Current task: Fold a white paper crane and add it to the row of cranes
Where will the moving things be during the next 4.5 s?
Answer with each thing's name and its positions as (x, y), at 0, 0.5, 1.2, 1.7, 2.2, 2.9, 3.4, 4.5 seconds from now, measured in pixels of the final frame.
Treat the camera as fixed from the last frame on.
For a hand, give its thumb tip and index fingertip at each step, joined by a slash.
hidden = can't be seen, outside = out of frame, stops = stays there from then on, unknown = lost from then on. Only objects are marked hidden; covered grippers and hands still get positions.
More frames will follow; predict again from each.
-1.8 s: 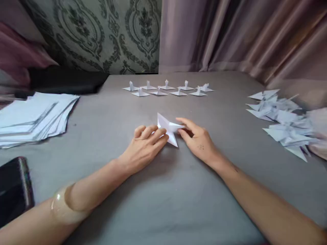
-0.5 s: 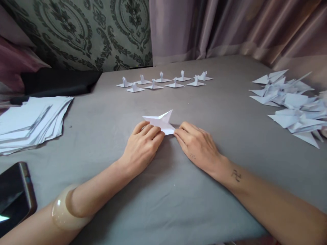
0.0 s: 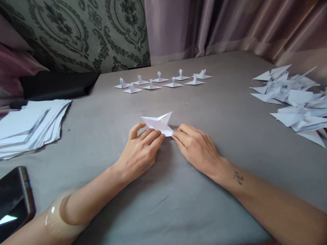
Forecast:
left hand: (156, 142)/(167, 137) (164, 140)/(166, 139) (162, 140)/(161, 143) (161, 134)/(160, 140) (162, 133)/(158, 140) (163, 134)/(159, 140) (161, 135)/(160, 139) (157, 134)/(157, 136)
right hand: (177, 136)/(175, 141) (179, 137)/(171, 133) (174, 138)/(173, 141) (176, 136)/(175, 140) (175, 135)/(175, 140) (185, 136)/(177, 136) (175, 147)/(168, 138) (167, 152)/(161, 141)

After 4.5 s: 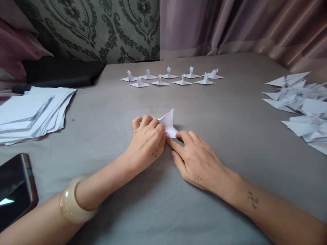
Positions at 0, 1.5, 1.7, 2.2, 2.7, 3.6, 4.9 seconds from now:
white origami crane: (167, 125) (183, 124) (181, 124) (177, 123) (174, 125) (175, 128) (182, 123)
left hand: (165, 133)/(164, 134) (169, 143)/(170, 140) (169, 140)/(168, 141) (165, 134)/(167, 140) (166, 134)/(164, 140) (160, 133)/(171, 133) (178, 148)/(183, 138)
right hand: (174, 152)/(168, 140) (186, 140)/(180, 139) (184, 137)/(182, 140) (183, 131)/(188, 137) (183, 130)/(184, 129) (184, 130)/(182, 130) (190, 144)/(184, 136)

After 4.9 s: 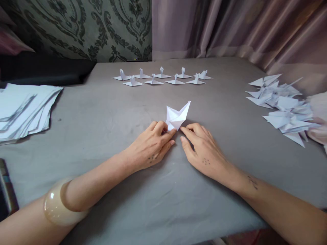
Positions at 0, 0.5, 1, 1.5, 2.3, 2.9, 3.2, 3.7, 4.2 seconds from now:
left hand: (174, 142)/(178, 134) (170, 145)/(172, 142) (165, 129)/(163, 127) (164, 131)/(170, 126) (161, 128)/(169, 126) (159, 128)/(169, 125) (159, 128)/(169, 126) (155, 124)/(164, 122) (153, 122)/(159, 123)
right hand: (185, 139)/(178, 131) (178, 142)/(177, 128) (182, 137)/(177, 130) (182, 135)/(176, 131) (177, 143)/(175, 130) (173, 145)/(172, 131) (171, 146)/(169, 130) (166, 146)/(165, 126) (160, 144)/(161, 125)

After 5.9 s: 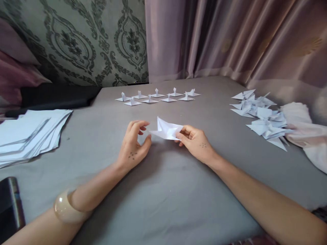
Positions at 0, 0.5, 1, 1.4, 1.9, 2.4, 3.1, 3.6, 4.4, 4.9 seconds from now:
white origami crane: (168, 131) (164, 138) (164, 147) (166, 148) (167, 148) (167, 153) (164, 151) (165, 155) (163, 148) (164, 148)
left hand: (149, 136)/(150, 125) (148, 125)/(158, 131) (162, 143)/(159, 145) (165, 144)/(158, 149) (165, 143)/(157, 149) (172, 152)/(170, 142) (170, 146)/(169, 148) (175, 151)/(168, 154) (170, 143)/(167, 145) (164, 131)/(168, 146)
right hand: (175, 134)/(174, 134) (172, 139)/(172, 139) (170, 142)/(175, 143) (172, 139)/(176, 143) (175, 137)/(176, 144) (171, 144)/(172, 148) (171, 148)/(169, 147) (176, 148)/(174, 154) (173, 149)/(171, 146) (174, 145)/(174, 148)

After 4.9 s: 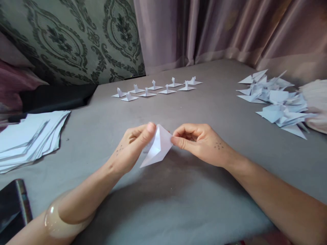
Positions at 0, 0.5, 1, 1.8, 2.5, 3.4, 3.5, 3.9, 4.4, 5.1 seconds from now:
white origami crane: (159, 144) (158, 147) (165, 129) (164, 125) (151, 115) (152, 114) (154, 115) (156, 115) (156, 115) (155, 118)
left hand: (158, 126)/(165, 142) (167, 139)/(164, 143) (151, 132)/(154, 120) (158, 133)/(156, 122) (144, 117)/(145, 121) (148, 110)/(148, 107) (152, 113)/(153, 112) (153, 115)/(154, 112) (155, 115)/(155, 114) (154, 115)/(156, 115)
right hand: (171, 141)/(172, 144) (168, 144)/(169, 146) (178, 123)/(180, 121) (172, 134)/(173, 134) (171, 127)/(172, 128) (159, 114)/(159, 111) (161, 113)/(160, 111) (159, 115)/(159, 112) (159, 115)/(158, 113) (159, 113)/(159, 114)

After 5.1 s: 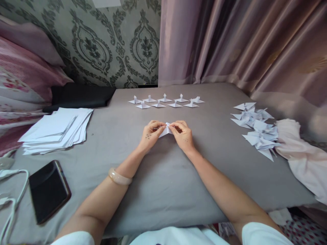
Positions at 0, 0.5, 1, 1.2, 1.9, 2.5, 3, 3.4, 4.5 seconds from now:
left hand: (166, 127)/(167, 127) (166, 127)/(167, 127) (163, 124)/(163, 125) (161, 123)/(161, 122) (165, 126)/(165, 123) (164, 125)/(166, 125) (166, 127)/(169, 126) (167, 128)/(169, 128) (167, 126)/(165, 125)
right hand: (170, 126)/(169, 127) (170, 126)/(168, 127) (173, 125)/(173, 120) (170, 128)/(170, 128) (171, 125)/(171, 123) (171, 127)/(169, 126) (170, 128)/(168, 129) (172, 129)/(169, 131) (177, 125)/(175, 124)

